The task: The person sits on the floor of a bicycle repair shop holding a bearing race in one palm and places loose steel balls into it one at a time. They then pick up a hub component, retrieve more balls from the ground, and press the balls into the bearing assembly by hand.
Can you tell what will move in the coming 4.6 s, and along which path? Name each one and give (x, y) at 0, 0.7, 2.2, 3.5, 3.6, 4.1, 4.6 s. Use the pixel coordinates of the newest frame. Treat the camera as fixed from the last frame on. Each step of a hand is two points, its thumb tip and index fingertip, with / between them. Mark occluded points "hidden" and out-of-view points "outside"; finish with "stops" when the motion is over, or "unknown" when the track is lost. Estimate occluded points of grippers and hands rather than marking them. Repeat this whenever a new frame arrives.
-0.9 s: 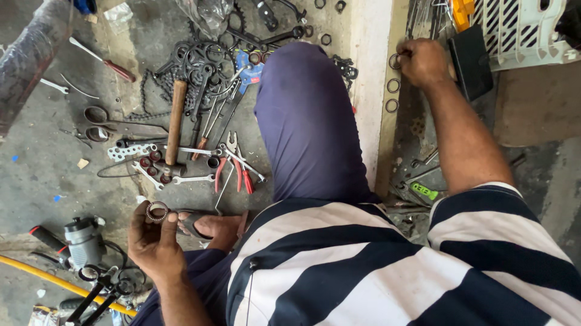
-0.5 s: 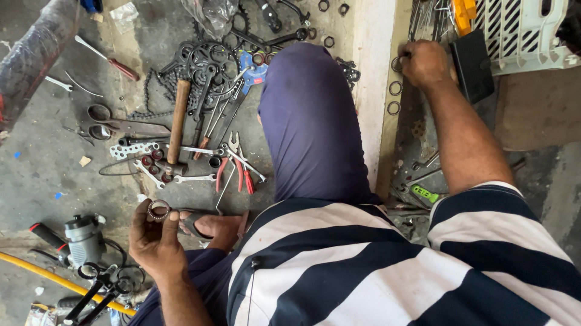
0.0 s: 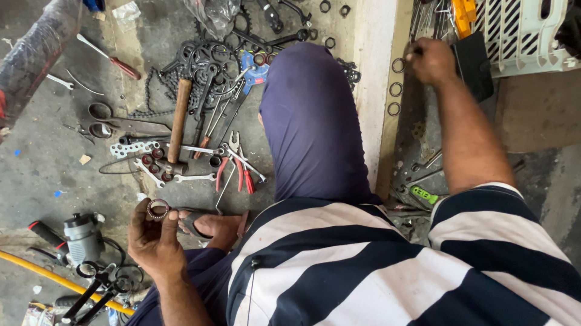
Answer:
ring-shaped bearing race with steel balls: (158, 209) (170, 210) (207, 180) (216, 186) stops
left hand: (175, 213)/(149, 200) (185, 216)/(160, 201) (223, 191)/(193, 173) (230, 197)/(204, 177) stops
right hand: (407, 57)/(408, 49) (386, 3)/outside (222, 161)/(222, 159) (222, 166)/(221, 164) stops

